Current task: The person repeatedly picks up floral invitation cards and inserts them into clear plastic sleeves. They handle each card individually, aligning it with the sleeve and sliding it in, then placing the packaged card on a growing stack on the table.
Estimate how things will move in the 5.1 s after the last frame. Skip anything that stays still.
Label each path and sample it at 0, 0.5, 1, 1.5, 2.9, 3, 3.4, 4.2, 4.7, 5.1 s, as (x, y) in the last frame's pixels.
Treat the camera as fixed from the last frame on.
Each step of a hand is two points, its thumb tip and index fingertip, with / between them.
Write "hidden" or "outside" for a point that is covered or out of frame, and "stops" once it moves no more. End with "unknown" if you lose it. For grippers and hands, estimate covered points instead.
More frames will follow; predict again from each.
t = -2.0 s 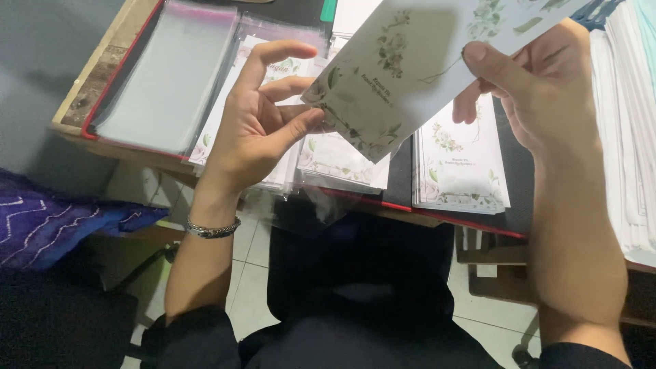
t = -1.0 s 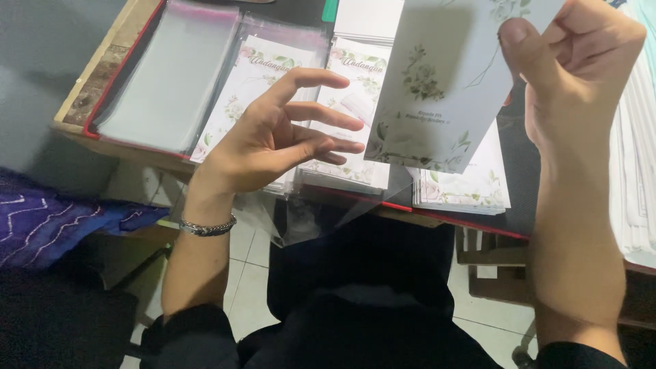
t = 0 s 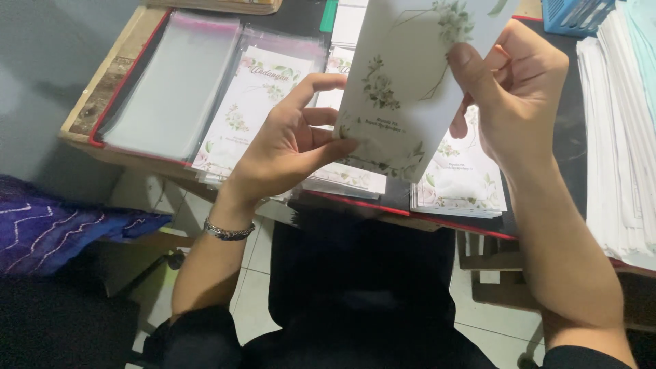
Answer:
floral invitation card: (415, 62) (400, 76) (402, 99) (361, 143) (358, 146) (358, 147) (357, 149) (377, 103) (344, 91) (234, 88)
clear plastic sleeve: (343, 169) (342, 161) (342, 162) (351, 153) (358, 146) (359, 147) (357, 147) (377, 101) (345, 89) (236, 86)
left hand: (355, 147)/(354, 89) (341, 126)/(333, 74) (337, 136)/(337, 92) (349, 133)/(351, 91) (352, 156)/(350, 116) (352, 157)/(352, 117) (352, 157)/(354, 115) (341, 130)/(347, 107) (301, 124)/(296, 110) (206, 122)/(194, 101)
right hand: (458, 49)/(470, 73) (424, 88)/(433, 89) (466, 69)/(467, 64) (409, 135)/(400, 118) (417, 93)/(409, 100) (418, 92)/(411, 101) (427, 83)/(413, 93) (427, 82)/(445, 95) (465, 39)/(456, 37) (451, 47)/(443, 43)

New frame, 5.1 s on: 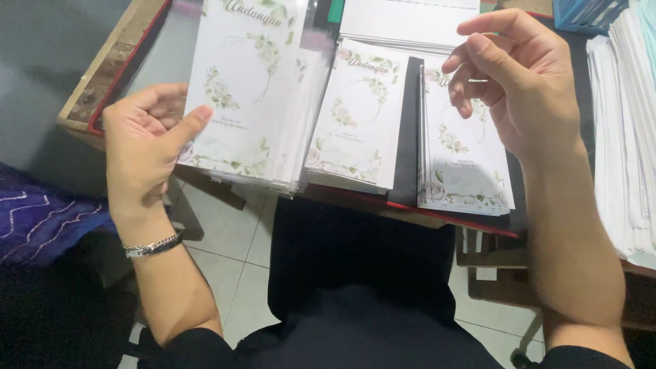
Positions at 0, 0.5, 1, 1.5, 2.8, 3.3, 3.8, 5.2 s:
floral invitation card: (241, 77) (255, 100) (262, 115) stops
clear plastic sleeve: (243, 75) (257, 97) (264, 108) stops
floral invitation card: (466, 135) (466, 135) (466, 135) (466, 135) (474, 133) (487, 128) (479, 120) (507, 64)
clear plastic sleeve: (164, 67) (164, 67) (164, 67) (164, 67) (181, 76) (178, 76) (174, 77) (47, 81)
left hand: (214, 111)/(202, 88) (227, 119)/(216, 97) (232, 134)/(213, 111) (273, 132)/(265, 105) (168, 65)/(150, 56) unknown
right hand: (472, 39)/(462, 35) (466, 43)/(459, 39) (460, 46)/(456, 41) (455, 51)/(452, 44) (462, 106)/(515, 82) (468, 113)/(528, 103) (485, 100)/(518, 102) (526, 24)/(528, 14)

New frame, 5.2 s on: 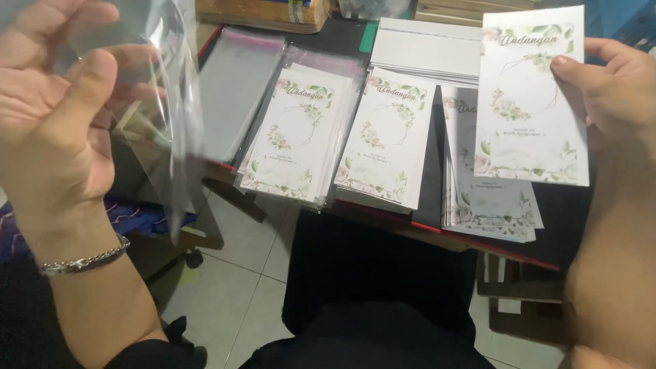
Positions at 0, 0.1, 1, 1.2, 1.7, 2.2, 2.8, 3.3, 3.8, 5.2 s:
floral invitation card: (533, 97) (517, 102) (526, 44) (533, 40) (492, 58) (489, 61) (474, 72) (461, 82) (452, 88) (471, 66)
clear plastic sleeve: (138, 103) (142, 108) (360, 183) (364, 183) (353, 182) (352, 180) (351, 206) (350, 210) (351, 211) (346, 207)
left hand: (107, 55)/(85, 0) (63, 48)/(53, 6) (380, 135)/(380, 106) (376, 133)/(378, 103) (371, 129)/(351, 91) (371, 132)/(346, 65) (361, 129)/(349, 76) (360, 132)/(349, 80) (364, 135)/(354, 83) (351, 131)/(352, 93)
right hand: (552, 60)/(554, 51) (543, 65)/(540, 58) (557, 51)/(548, 68) (555, 55)/(537, 102) (513, 81)/(512, 131) (508, 87)/(491, 101) (487, 88)/(504, 124) (477, 94)/(493, 118) (470, 99)/(485, 127) (491, 79)/(505, 117)

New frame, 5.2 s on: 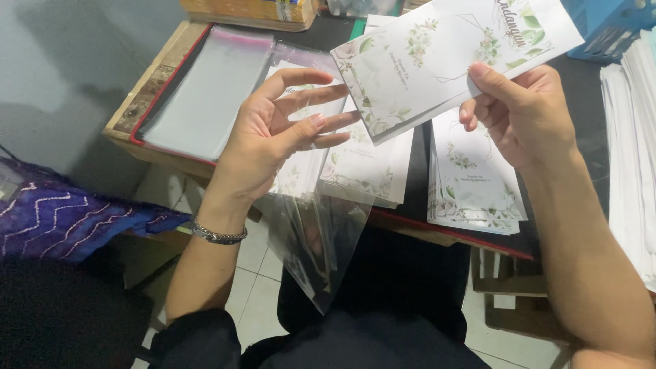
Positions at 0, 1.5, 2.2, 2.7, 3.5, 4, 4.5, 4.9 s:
floral invitation card: (451, 56) (435, 83) (440, 82) (404, 127) (367, 162) (385, 139) (383, 144) (381, 145)
clear plastic sleeve: (323, 195) (330, 190) (333, 181) (345, 200) (352, 177) (368, 156) (368, 162) (369, 163)
left hand: (327, 120)/(329, 83) (339, 128)/(328, 71) (338, 132)/(331, 68) (361, 162)/(368, 108) (364, 149)/(371, 108) (354, 177)/(363, 141) (348, 179)/(359, 149) (360, 175)/(371, 140)
right hand: (470, 69)/(485, 106) (455, 88)/(476, 123) (460, 88)/(474, 131) (427, 149)/(422, 139) (417, 144)/(413, 141) (433, 126)/(429, 112) (447, 121)/(447, 89) (433, 124)/(433, 93)

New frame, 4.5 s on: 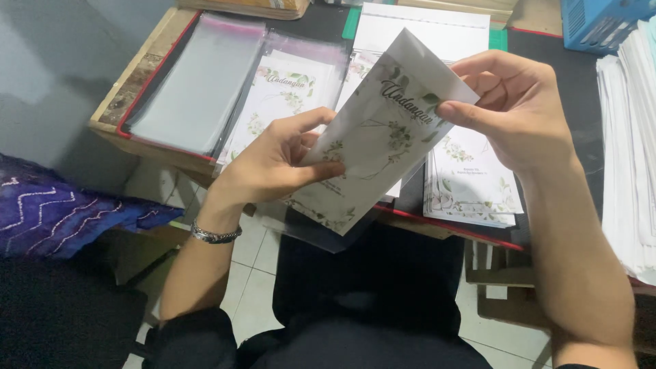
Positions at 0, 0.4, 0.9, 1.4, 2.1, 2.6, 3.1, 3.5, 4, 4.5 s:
floral invitation card: (379, 135) (377, 137) (373, 151) (369, 167) (366, 169) (360, 176) (364, 169) (366, 168) (367, 169) (367, 157)
clear plastic sleeve: (364, 154) (364, 155) (365, 161) (367, 170) (364, 171) (360, 176) (366, 165) (369, 164) (370, 164) (370, 154)
left hand: (343, 172)/(355, 141) (355, 167)/(366, 131) (359, 170)/(368, 145) (371, 166)/(377, 145) (373, 165)/(378, 110) (376, 166)/(382, 110) (368, 164)/(374, 119) (371, 159)/(387, 123) (368, 164)/(377, 131) (341, 171)/(342, 157)
right hand: (445, 111)/(445, 78) (431, 115)/(431, 82) (431, 116)/(420, 102) (418, 130)/(415, 122) (409, 138)/(409, 130) (404, 147)/(402, 141) (418, 115)/(419, 87) (416, 130)/(417, 112) (419, 124)/(426, 110) (443, 83)/(444, 76)

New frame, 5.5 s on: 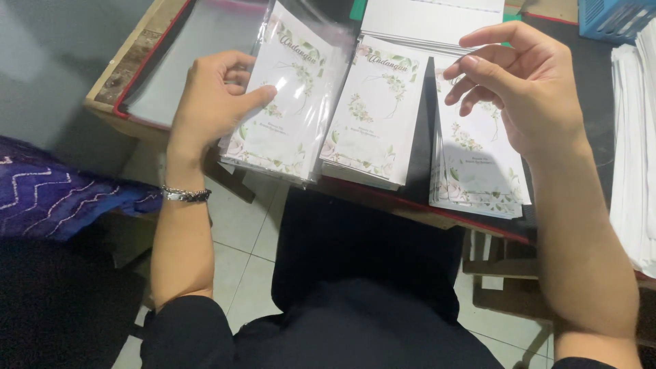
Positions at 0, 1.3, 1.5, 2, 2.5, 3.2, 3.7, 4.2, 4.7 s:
floral invitation card: (480, 137) (480, 137) (480, 137) (480, 137) (485, 134) (505, 128) (510, 105) (494, 105) (505, 46)
clear plastic sleeve: (195, 56) (195, 56) (195, 56) (201, 66) (190, 66) (173, 54) (158, 52) (105, 27) (259, 136)
left hand: (275, 91)/(268, 73) (277, 106)/(266, 92) (273, 96)/(261, 80) (203, 51)/(187, 35) (175, 59)/(149, 41) (142, 39)/(136, 46) (125, 44)/(119, 6) outside (244, 53)/outside
right hand: (462, 61)/(463, 47) (452, 70)/(450, 59) (459, 66)/(458, 56) (465, 88)/(505, 57) (469, 109)/(518, 74) (489, 108)/(550, 56) (498, 73)/(502, 71) (501, 65)/(485, 67) (527, 31)/(499, 41)

